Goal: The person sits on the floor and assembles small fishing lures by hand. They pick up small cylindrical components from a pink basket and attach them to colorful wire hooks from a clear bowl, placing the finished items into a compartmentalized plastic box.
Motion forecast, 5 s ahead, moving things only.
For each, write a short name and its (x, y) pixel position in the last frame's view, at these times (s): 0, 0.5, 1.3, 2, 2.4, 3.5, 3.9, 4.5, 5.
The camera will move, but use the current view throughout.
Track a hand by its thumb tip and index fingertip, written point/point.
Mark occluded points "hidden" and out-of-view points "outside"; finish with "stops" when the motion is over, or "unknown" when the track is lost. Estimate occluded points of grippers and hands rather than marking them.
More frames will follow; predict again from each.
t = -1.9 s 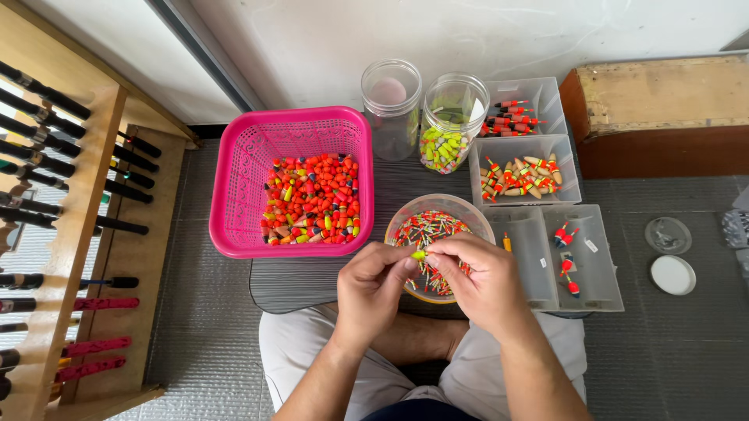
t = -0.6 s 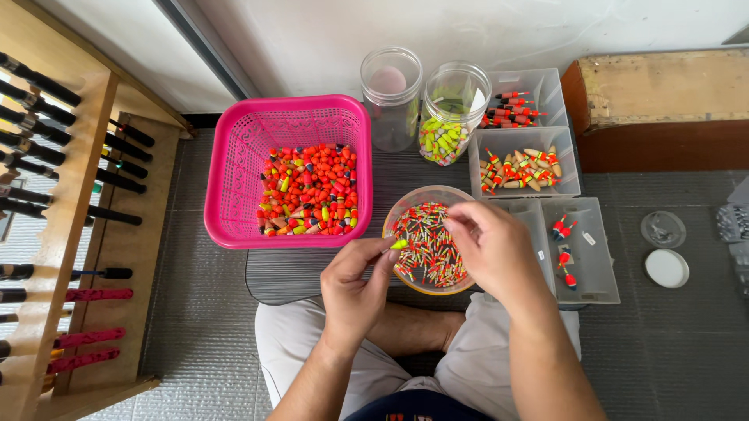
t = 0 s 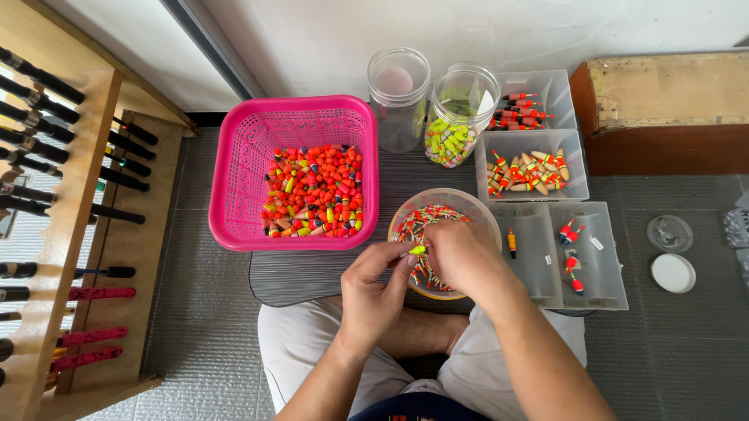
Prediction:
small yellow float body: (417, 250) (414, 248) (428, 251) (447, 249) (465, 257) hidden hidden hidden hidden
thin striped float stem: hidden (429, 244) (438, 247) (460, 242) (480, 253) hidden hidden hidden hidden
left hand: (412, 255)/(414, 244) (409, 251)/(409, 240) (421, 256)/(421, 249) (442, 257)/(442, 249) (338, 302)/(385, 226) (249, 232)/(244, 211) (276, 176)/(283, 179) (300, 158)/(302, 154) (358, 258)/(354, 224)
right hand: (432, 246)/(434, 249) (435, 240)/(426, 240) (450, 244)/(443, 258) (515, 223)/(453, 207) (533, 227)/(462, 196) (486, 214)/(472, 203) (429, 268)/(433, 249) (427, 263)/(426, 264) (433, 248)/(440, 258)

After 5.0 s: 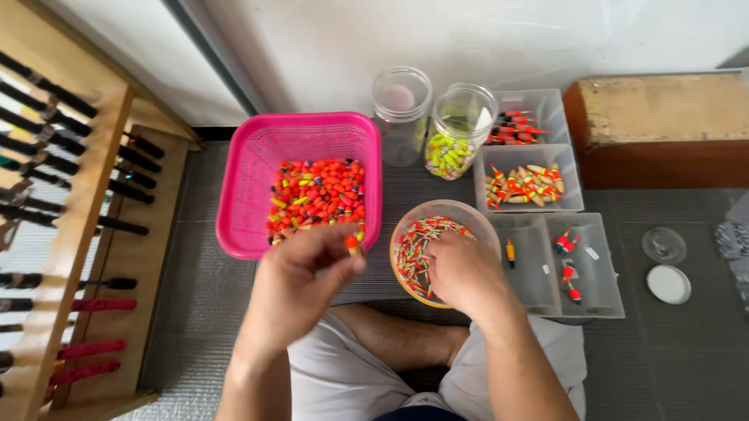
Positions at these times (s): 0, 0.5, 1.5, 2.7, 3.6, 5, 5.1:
tan float body with orange top: (353, 246) (412, 266) (418, 270) (398, 269) (415, 272) (419, 270) (423, 270)
left hand: (359, 266)/(355, 233) (414, 276)/(420, 254) (412, 278)/(424, 260) (385, 263)/(398, 270) (406, 272)/(416, 267) (406, 270)/(420, 263) (415, 276)/(423, 263)
right hand: (430, 258)/(437, 267) (438, 247)/(438, 251) (442, 266)/(437, 271) (446, 238)/(442, 233) (446, 248)/(434, 243) (441, 267)/(438, 264) (444, 266)/(441, 265)

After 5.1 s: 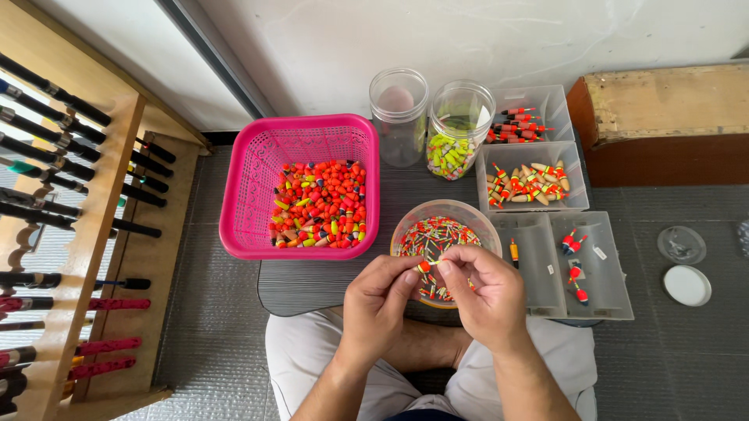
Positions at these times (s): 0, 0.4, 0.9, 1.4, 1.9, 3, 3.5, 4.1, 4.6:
tan float body with orange top: (423, 268) (422, 275) (404, 260) (425, 270) (423, 267) (418, 277) hidden hidden (434, 230)
thin striped float stem: (435, 263) (433, 273) (450, 231) hidden hidden hidden hidden hidden hidden
left hand: (414, 273)/(423, 260) (412, 276)/(424, 267) (392, 261)/(404, 253) (413, 273)/(424, 263) (412, 271)/(422, 260) (416, 281)/(424, 274) (420, 280)/(426, 274) (425, 257)/(430, 245) (421, 231)/(431, 218)
right hand: (444, 263)/(441, 263) (440, 273)/(438, 272) (458, 228)/(454, 225) (462, 254)/(455, 252) (447, 252)/(443, 249) (440, 246)/(432, 238) (440, 241)/(436, 234) (452, 225)/(448, 225) (454, 217)/(445, 217)

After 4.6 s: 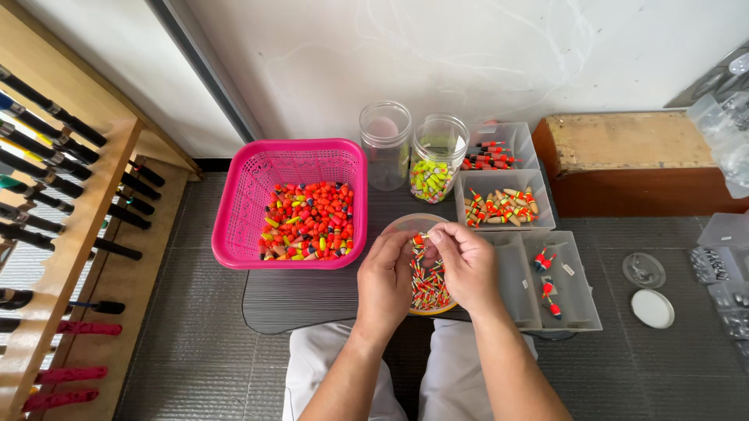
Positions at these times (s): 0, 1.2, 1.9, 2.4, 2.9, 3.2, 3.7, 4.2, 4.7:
tan float body with orange top: (418, 241) (413, 243) (408, 241) (409, 248) (425, 231) (511, 184) hidden hidden hidden
thin striped float stem: (426, 234) hidden (417, 238) (429, 234) (441, 230) (527, 187) hidden hidden hidden
left hand: (406, 243)/(416, 231) (400, 241)/(410, 232) (403, 245)/(406, 232) (405, 249)/(408, 238) (401, 250)/(396, 223) (406, 272)/(401, 241) (277, 203)/(276, 191) (290, 231)/(294, 219) (298, 224)/(304, 215)
right hand: (436, 232)/(428, 233) (422, 241)/(417, 234) (423, 245)/(418, 233) (419, 250)/(416, 247) (443, 233)/(439, 226) (535, 190)/(535, 182) (418, 264)/(413, 256) (427, 289)/(425, 283) (425, 282)/(419, 283)

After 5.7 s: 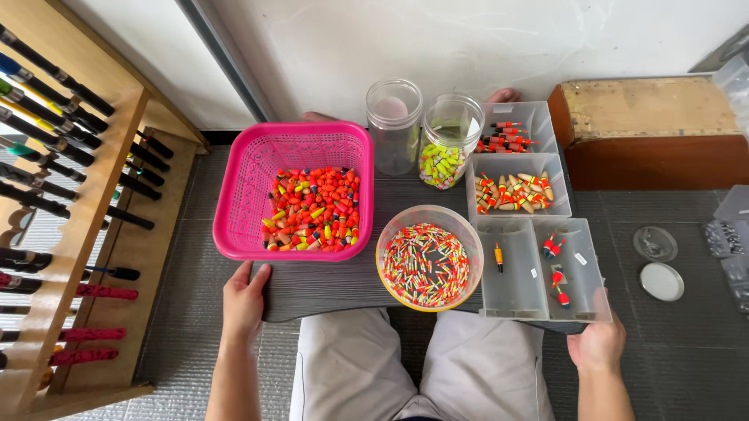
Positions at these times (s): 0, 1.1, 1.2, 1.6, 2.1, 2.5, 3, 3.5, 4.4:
dark gray lap table: (328, 287) (314, 312) stops
thin striped float stem: hidden hidden hidden hidden hidden hidden hidden (462, 256) (447, 266)
left hand: (267, 266)/(271, 255) (299, 224)/(295, 239) (323, 230)/(306, 229) (327, 247)/(320, 224) (336, 207)/(336, 196) (439, 275)/(427, 243) (435, 257)/(439, 243) (441, 266)/(442, 257) (341, 249)/(346, 225)
right hand: (599, 286)/(585, 283) (618, 293)/(610, 286) (510, 293)/(506, 287) (428, 307)/(424, 288) (430, 281)/(419, 280) (446, 258)/(447, 237) (453, 255)/(439, 238) (467, 257)/(462, 252) (452, 266)/(448, 261)

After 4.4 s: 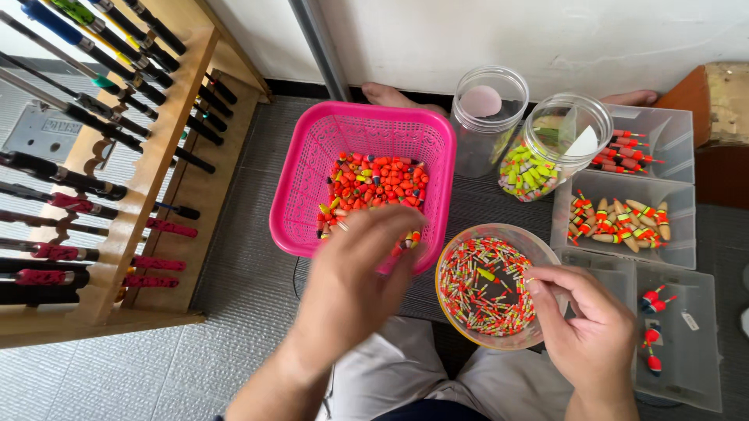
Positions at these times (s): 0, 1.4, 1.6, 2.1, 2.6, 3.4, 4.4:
tan float body with orange top: hidden hidden hidden (530, 290) (518, 291) (526, 305) (502, 309)
small yellow float body: (486, 275) (486, 275) (486, 275) (486, 275) (486, 275) (486, 275) (506, 238)
thin striped float stem: (528, 281) (545, 275) (548, 277) (558, 293) (544, 294) (541, 304) hidden
left hand: (414, 247)/(425, 221) (327, 187)/(349, 175) (422, 216)/(435, 208) (524, 296)/(519, 286) (509, 295)/(503, 289) (520, 313)/(514, 309) (490, 312)/(492, 305)
right hand: (535, 281)/(531, 274) (564, 282)/(557, 272) (565, 282)/(561, 272) (579, 294)/(569, 285) (563, 298)/(553, 288) (557, 302)/(541, 302) (510, 248)/(511, 242)

